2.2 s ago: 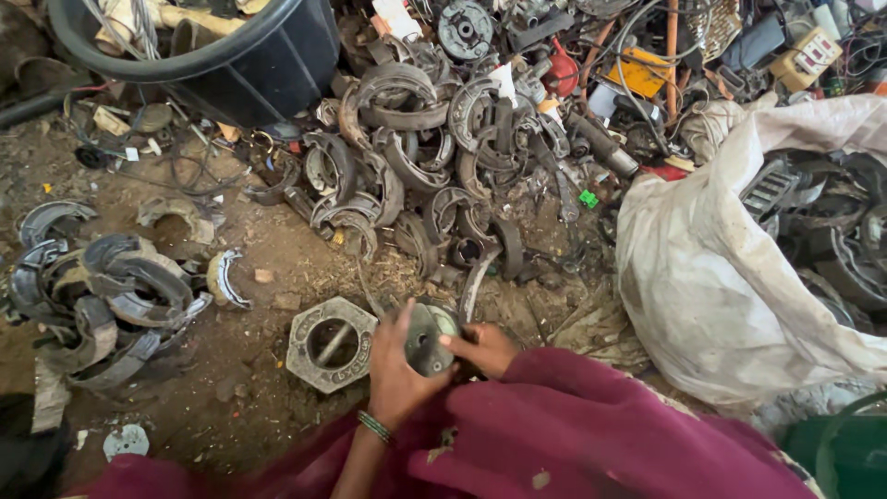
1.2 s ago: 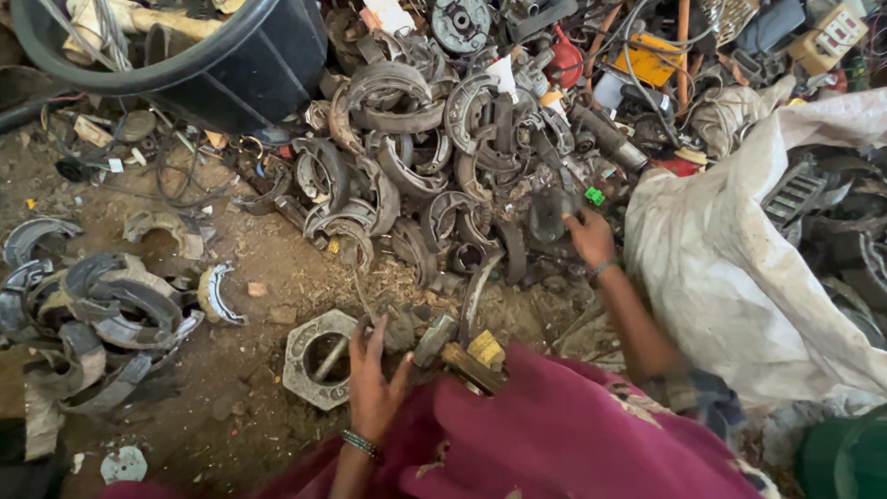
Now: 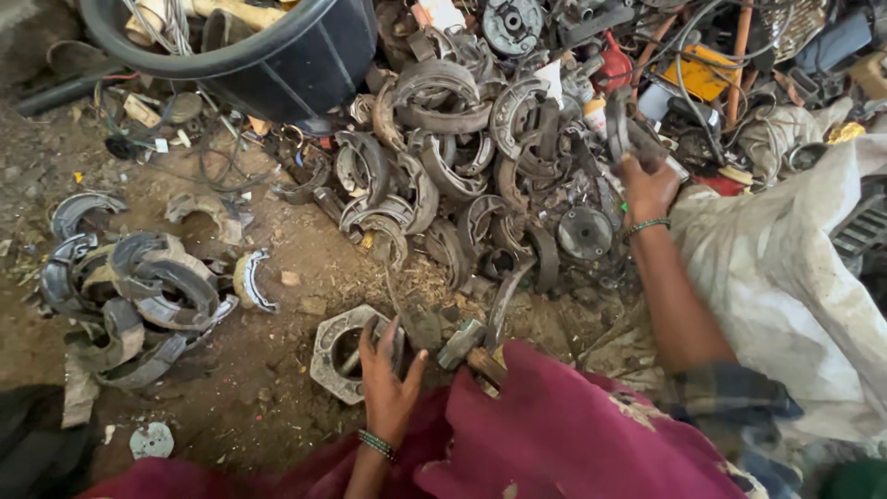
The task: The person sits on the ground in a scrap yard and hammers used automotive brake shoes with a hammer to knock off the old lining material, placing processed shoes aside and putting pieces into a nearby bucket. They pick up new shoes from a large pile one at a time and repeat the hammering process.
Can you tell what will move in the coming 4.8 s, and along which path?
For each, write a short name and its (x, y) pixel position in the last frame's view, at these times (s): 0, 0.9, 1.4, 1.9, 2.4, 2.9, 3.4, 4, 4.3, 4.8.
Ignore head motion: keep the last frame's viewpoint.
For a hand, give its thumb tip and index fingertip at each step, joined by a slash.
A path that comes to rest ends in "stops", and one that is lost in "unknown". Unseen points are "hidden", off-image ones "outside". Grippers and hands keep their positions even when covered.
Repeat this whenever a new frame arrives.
silver curved brake shoe: (618, 128) (494, 90) stops
dark flat scrap piece: hidden (591, 160) (635, 75) hidden hidden hidden hidden hidden hidden hidden
dark grey curved brake shoe: hidden hidden hidden hidden hidden hidden (590, 172) (585, 200) (608, 109) (482, 95)
left hand: (422, 351)/(393, 316) (428, 359)/(396, 323) (426, 355)/(394, 319) (424, 364)/(393, 327) (424, 361)/(394, 325) (425, 356)/(394, 322) (426, 358)/(397, 325) (427, 353)/(397, 319) (424, 349)/(395, 317) (404, 319)/(374, 288)
right hand: (621, 145)/(623, 142) (592, 150)/(601, 143) (677, 102)/(678, 88) (572, 189)/(582, 145) (575, 183)/(581, 154) (572, 197)/(593, 165) (581, 196)/(573, 158) (600, 216)/(598, 179) (599, 156)/(647, 97) (607, 51)/outside

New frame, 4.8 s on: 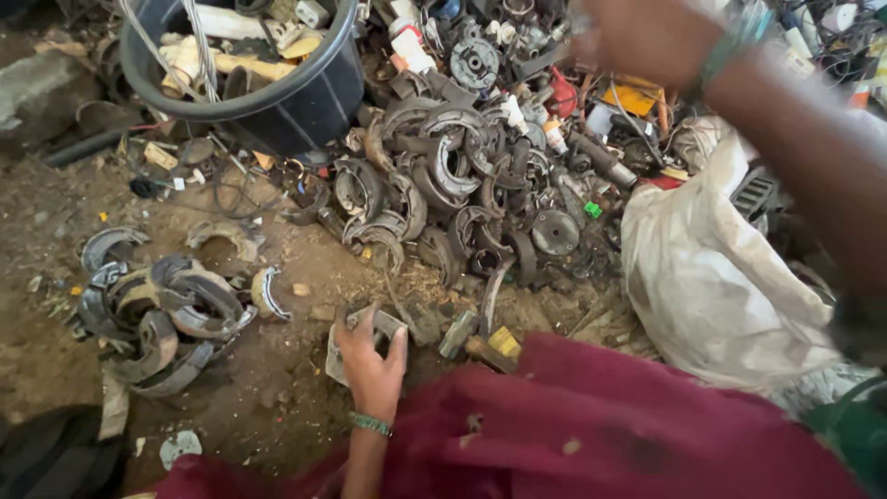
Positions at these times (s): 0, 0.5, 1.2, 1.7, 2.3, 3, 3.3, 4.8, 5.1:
black plastic handle with plug pins: hidden hidden (637, 142) (626, 139) (496, 94) (453, 309) (468, 318) (434, 316) (431, 316)
left hand: (403, 330)/(373, 304) (376, 370)/(354, 338) (323, 428)/(309, 409) (347, 387)/(327, 365) (414, 317)/(385, 283) (451, 350)/(420, 312) (464, 357)/(447, 328) (425, 372)/(427, 360) (430, 368)/(426, 358)

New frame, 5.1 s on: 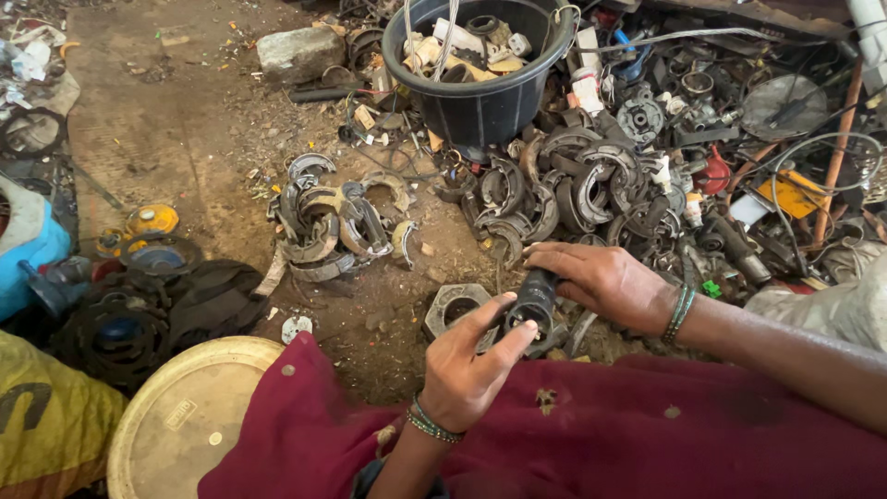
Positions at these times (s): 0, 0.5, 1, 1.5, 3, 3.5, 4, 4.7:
black plastic handle with plug pins: (534, 305) (534, 304) (537, 304) (535, 305) (496, 290) (514, 301) (522, 313) (552, 354)
left hand: (519, 345)/(527, 327) (520, 345)/(526, 328) (518, 345)/(523, 325) (516, 345)/(521, 324) (478, 296)/(453, 264) (516, 318)/(496, 282) (530, 336)/(516, 299) (552, 370)/(555, 331)
right hand: (560, 295)/(534, 257) (561, 296)/(534, 258) (569, 286)/(541, 252) (567, 289)/(539, 255) (541, 315)/(528, 288) (534, 329)/(538, 308) (539, 345)/(539, 323) (556, 354)/(525, 306)

